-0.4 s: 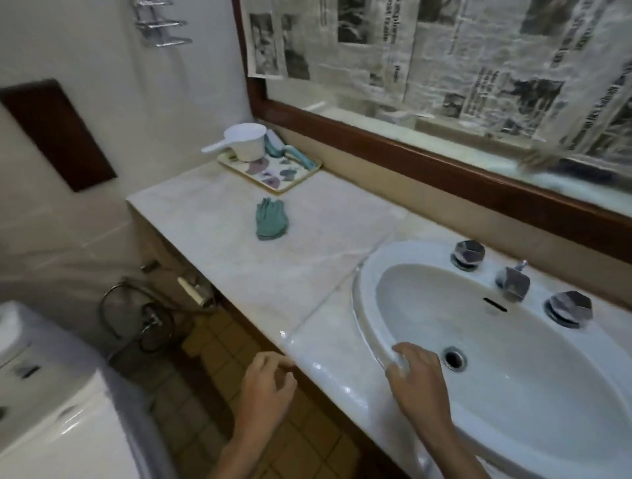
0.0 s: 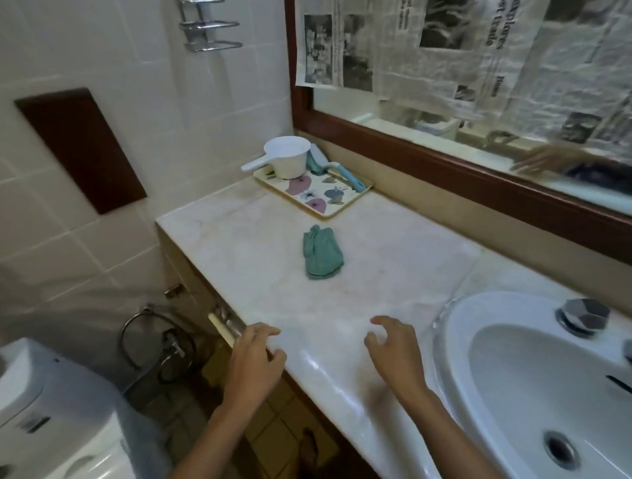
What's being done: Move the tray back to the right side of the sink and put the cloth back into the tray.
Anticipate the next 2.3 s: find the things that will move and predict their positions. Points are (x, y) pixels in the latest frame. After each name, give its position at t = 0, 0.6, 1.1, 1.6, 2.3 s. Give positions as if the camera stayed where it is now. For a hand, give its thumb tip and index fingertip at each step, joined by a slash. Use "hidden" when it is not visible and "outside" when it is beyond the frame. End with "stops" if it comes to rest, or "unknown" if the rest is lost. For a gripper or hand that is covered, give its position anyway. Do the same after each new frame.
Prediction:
green folded cloth: (322, 253) (318, 251) (310, 227) (305, 184) (306, 189)
left hand: (279, 348)/(282, 332) (270, 267)/(270, 257) (261, 235)/(264, 229) (266, 218)/(265, 214) (268, 223)/(267, 215)
right hand: (371, 332)/(371, 316) (326, 239)/(334, 246) (313, 223)/(318, 218) (310, 179)/(306, 176) (320, 199)/(323, 194)

